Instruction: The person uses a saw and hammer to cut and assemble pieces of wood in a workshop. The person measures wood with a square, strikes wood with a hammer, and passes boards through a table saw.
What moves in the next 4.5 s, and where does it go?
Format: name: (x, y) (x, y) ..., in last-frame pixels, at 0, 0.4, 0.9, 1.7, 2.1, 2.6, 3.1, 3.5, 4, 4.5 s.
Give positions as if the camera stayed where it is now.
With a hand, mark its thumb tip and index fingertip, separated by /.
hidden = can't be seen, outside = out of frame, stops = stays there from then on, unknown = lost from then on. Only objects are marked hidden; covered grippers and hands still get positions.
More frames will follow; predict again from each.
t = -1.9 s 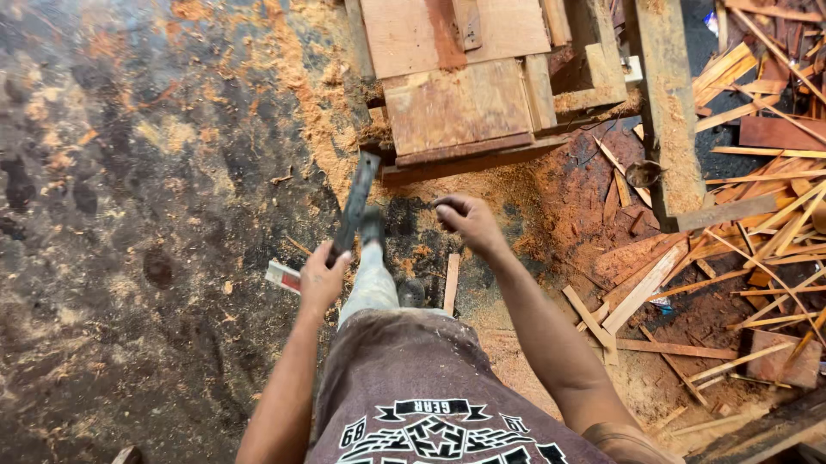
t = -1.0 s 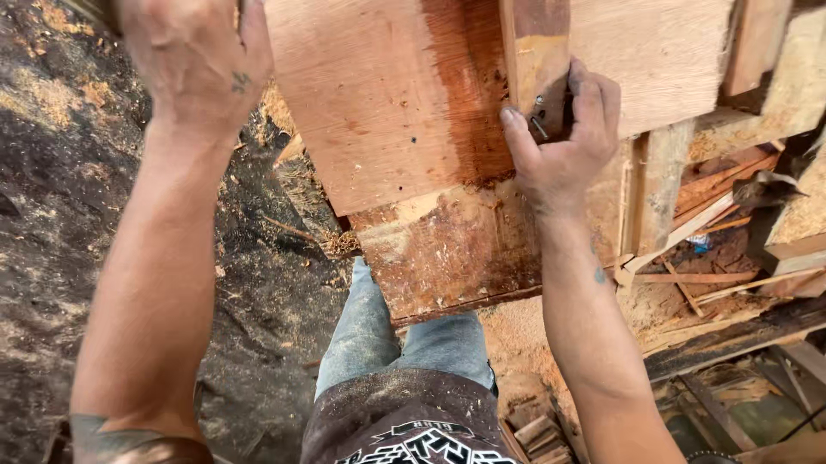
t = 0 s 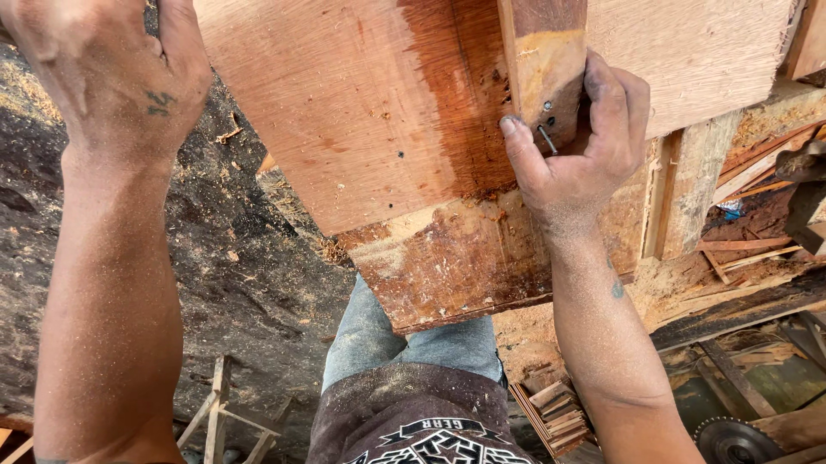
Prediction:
metal try square with red label: hidden outside (418, 348) outside outside outside outside outside outside outside
left hand: (160, 16)/outside (165, 10)/outside (432, 377)/(424, 357) outside outside outside outside outside outside outside
right hand: (519, 124)/(582, 66) (518, 122)/(578, 70) (553, 311)/(572, 243) outside outside outside outside outside outside outside

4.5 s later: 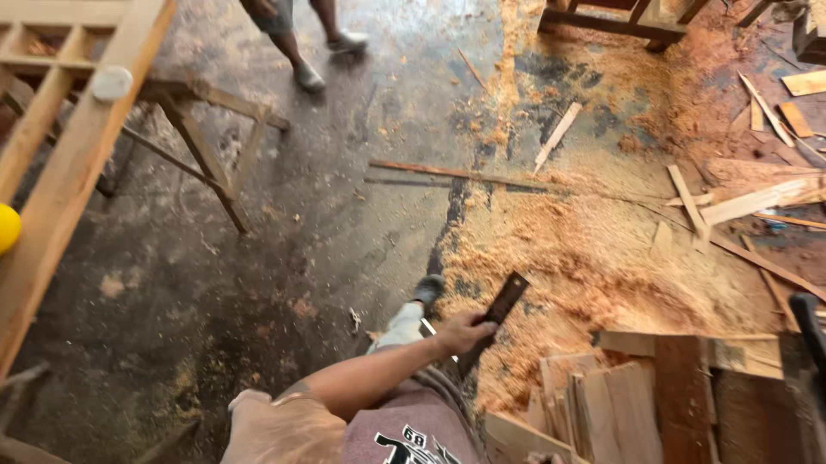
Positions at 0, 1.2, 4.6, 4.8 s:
metal try square with red label: (488, 322) (378, 143) (442, 88) (446, 90)
left hand: (497, 328)/(497, 334) (420, 121)/(409, 125) (435, 96)/(441, 88) (439, 97)/(443, 89)
right hand: (536, 431)/(540, 430) (485, 200)/(485, 198) unknown

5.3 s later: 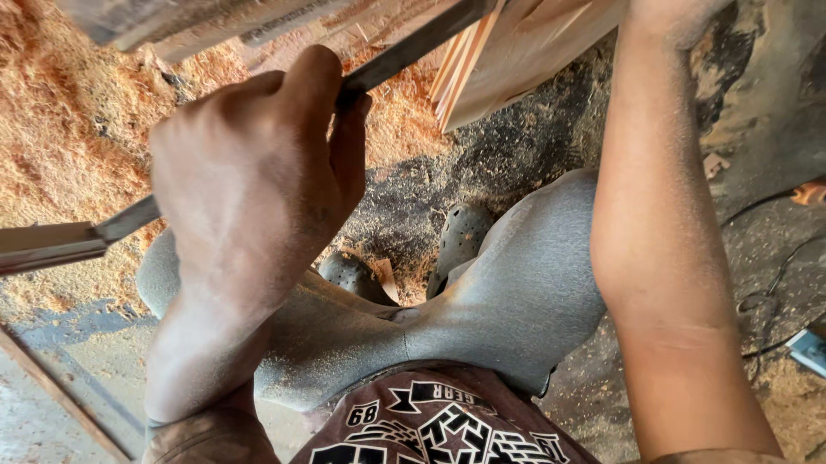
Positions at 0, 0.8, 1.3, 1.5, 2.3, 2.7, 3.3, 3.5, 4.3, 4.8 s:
metal try square with red label: (245, 148) (219, 138) (281, 113) (140, 261) hidden outside outside outside hidden hidden
bunch of thin plywood sheets: hidden outside (548, 13) (548, 13) (548, 13) (548, 13) hidden hidden hidden hidden
left hand: (362, 78)/(321, 121) (290, 133)/(262, 147) (285, 152)/(270, 168) (30, 373)/(72, 356) unknown

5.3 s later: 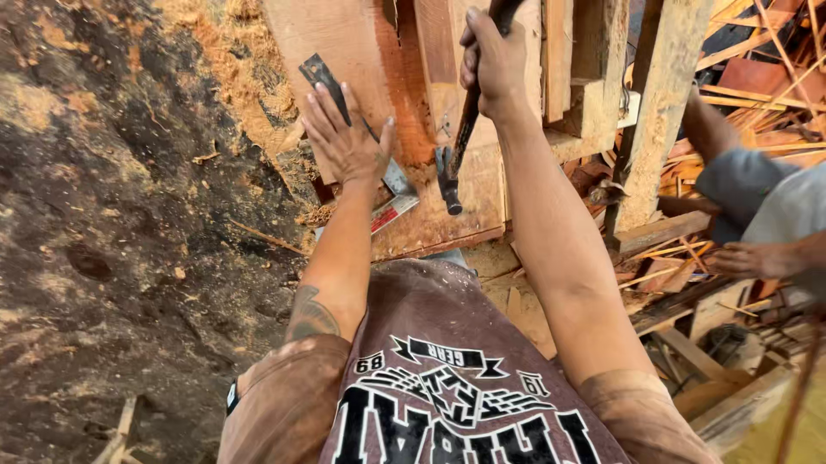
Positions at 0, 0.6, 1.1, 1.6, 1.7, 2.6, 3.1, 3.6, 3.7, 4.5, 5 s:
claw hammer with black grip: (467, 116) (467, 94) (475, 105) (500, 228) (512, 229) (554, 232) (499, 274) (540, 300) (562, 303) (598, 265) (623, 274)
long narrow wooden strip: (439, 58) (439, 58) (439, 58) (439, 58) (439, 58) outside (453, 117) (428, 162) (436, 180) (461, 221) (461, 227)
left hand: (391, 115)/(342, 79) (394, 110)/(346, 73) (393, 113)/(346, 74) (414, 122)/(374, 86) (438, 105)/(407, 80) (491, 111)/(469, 83) (402, 193)/(380, 156) (436, 201)/(438, 144) (445, 218)/(436, 177) (472, 252)/(464, 220) (475, 252)/(473, 216)
right hand: (473, 17)/(473, 41) (471, 17)/(477, 20) (478, 57)/(483, 53) (495, 242)/(495, 235) (504, 241)/(503, 233) (567, 228)/(561, 222) (514, 312)/(494, 306) (504, 307)/(509, 307) (522, 303)/(525, 311) (569, 264)/(546, 271) (588, 278)/(566, 275)

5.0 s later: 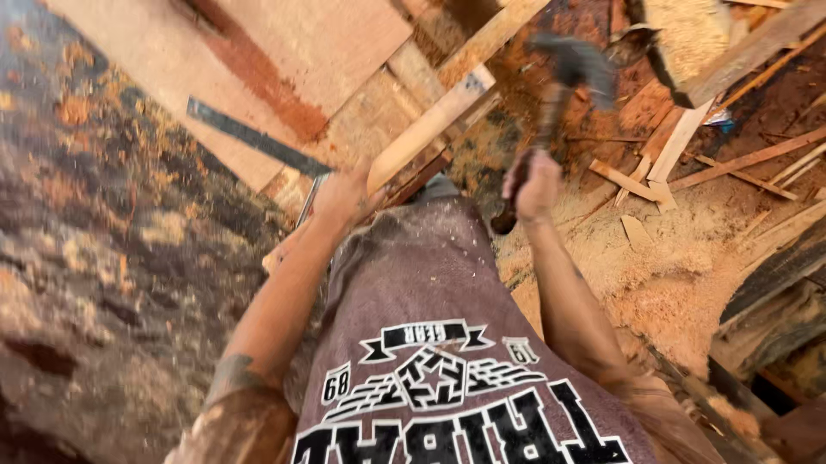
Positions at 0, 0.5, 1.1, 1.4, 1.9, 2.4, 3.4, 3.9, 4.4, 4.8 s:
metal try square with red label: (284, 155) (284, 155) (284, 155) (284, 155) (284, 155) (284, 155) (284, 155) (284, 155) (284, 155) (280, 136)
claw hammer with black grip: (549, 122) (569, 98) (520, 128) (535, 118) (538, 114) (506, 115) (506, 107) (475, 148) (434, 152) (434, 152)
long narrow wooden strip: (381, 168) (380, 160) (372, 164) (364, 158) (299, 106) (326, 133) (326, 130) (290, 130) (217, 186) (235, 21)
left hand: (384, 187)/(364, 151) (385, 188)/(365, 160) (377, 186)/(359, 156) (376, 171)/(345, 154) (350, 92)/(336, 86) (348, 123)/(347, 118) (353, 116)/(351, 110) (310, 121)/(304, 110) (209, 182)/(229, 154) (306, 147)/(264, 149)
right hand: (542, 151)/(520, 162) (550, 149)/(526, 158) (521, 144)/(516, 169) (542, 137)/(524, 165) (541, 142)/(522, 164) (512, 129)/(507, 154) (508, 127)/(499, 156) (481, 171)/(495, 176) (417, 163)/(396, 127) (349, 148)/(346, 110)

